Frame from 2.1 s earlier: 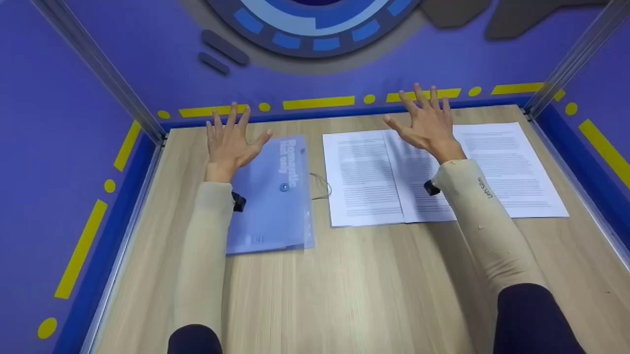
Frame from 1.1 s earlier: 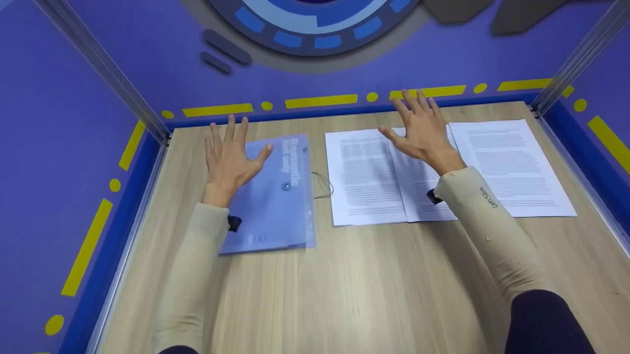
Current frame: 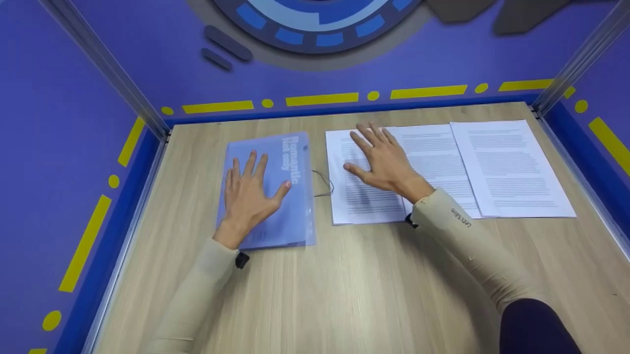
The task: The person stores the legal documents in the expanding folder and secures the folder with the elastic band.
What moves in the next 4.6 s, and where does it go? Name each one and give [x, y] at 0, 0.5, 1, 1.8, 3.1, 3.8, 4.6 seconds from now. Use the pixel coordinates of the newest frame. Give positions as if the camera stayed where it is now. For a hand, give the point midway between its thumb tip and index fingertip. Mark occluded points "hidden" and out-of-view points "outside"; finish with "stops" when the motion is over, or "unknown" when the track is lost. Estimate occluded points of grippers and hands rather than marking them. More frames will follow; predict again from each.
left hand: [282, 172] [295, 191] [306, 207] [308, 214] [300, 209] [291, 206] [282, 202]
right hand: [352, 152] [336, 171] [322, 188] [315, 200] stops

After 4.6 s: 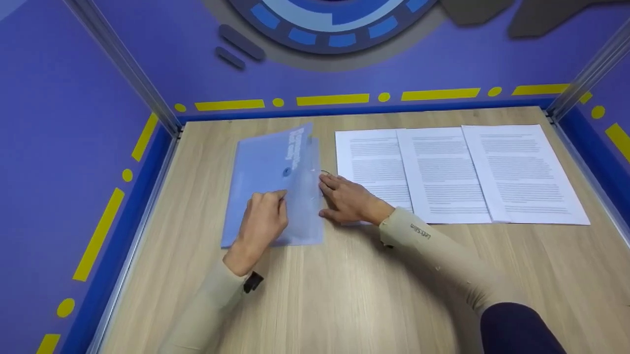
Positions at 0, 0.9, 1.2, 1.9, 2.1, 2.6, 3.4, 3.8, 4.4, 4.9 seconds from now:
left hand: [290, 200] [271, 195] [262, 193] [256, 196] [257, 197] [262, 198] stops

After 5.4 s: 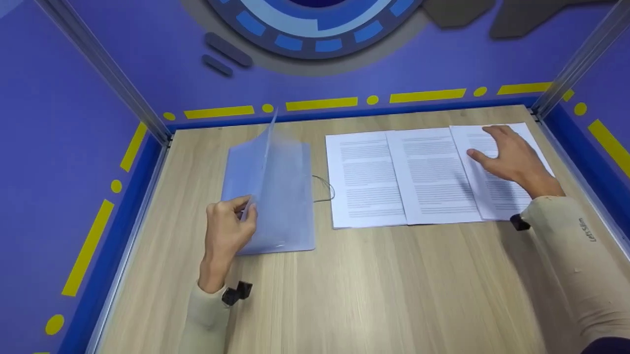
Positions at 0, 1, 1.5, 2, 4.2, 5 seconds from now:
white printed document: [508, 174] [508, 174] [508, 174] [508, 170] [504, 162] [476, 142]
right hand: [478, 143] [534, 168] [543, 175] [544, 175] [557, 167] [521, 153]

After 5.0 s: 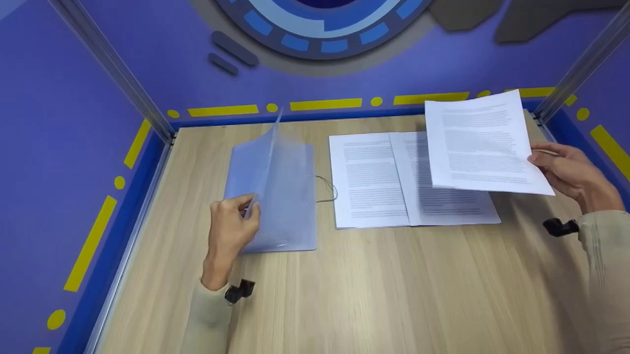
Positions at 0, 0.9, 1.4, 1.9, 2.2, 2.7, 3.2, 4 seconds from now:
white printed document: [482, 145] [439, 138] [422, 139] [406, 144] [393, 145] [366, 154] [343, 161] [318, 170]
right hand: [524, 156] [487, 149] [469, 147] [454, 150] [440, 151] [413, 155] [388, 160] [362, 163]

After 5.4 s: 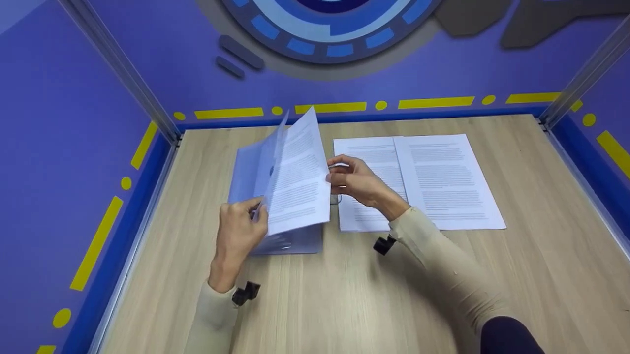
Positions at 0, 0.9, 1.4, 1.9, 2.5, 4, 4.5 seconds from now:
white printed document: [296, 179] [291, 185] [293, 181] [290, 179] [285, 179] [282, 184] [284, 184]
right hand: [328, 177] [314, 180] [320, 177] [314, 175] [300, 177] [295, 176] [313, 172]

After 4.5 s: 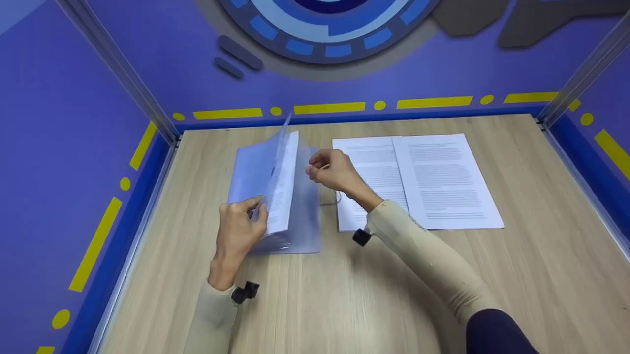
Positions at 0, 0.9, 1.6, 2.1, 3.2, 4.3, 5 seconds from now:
right hand: [312, 173] [379, 159] [424, 161] [448, 168] [477, 181] [485, 180] [481, 176]

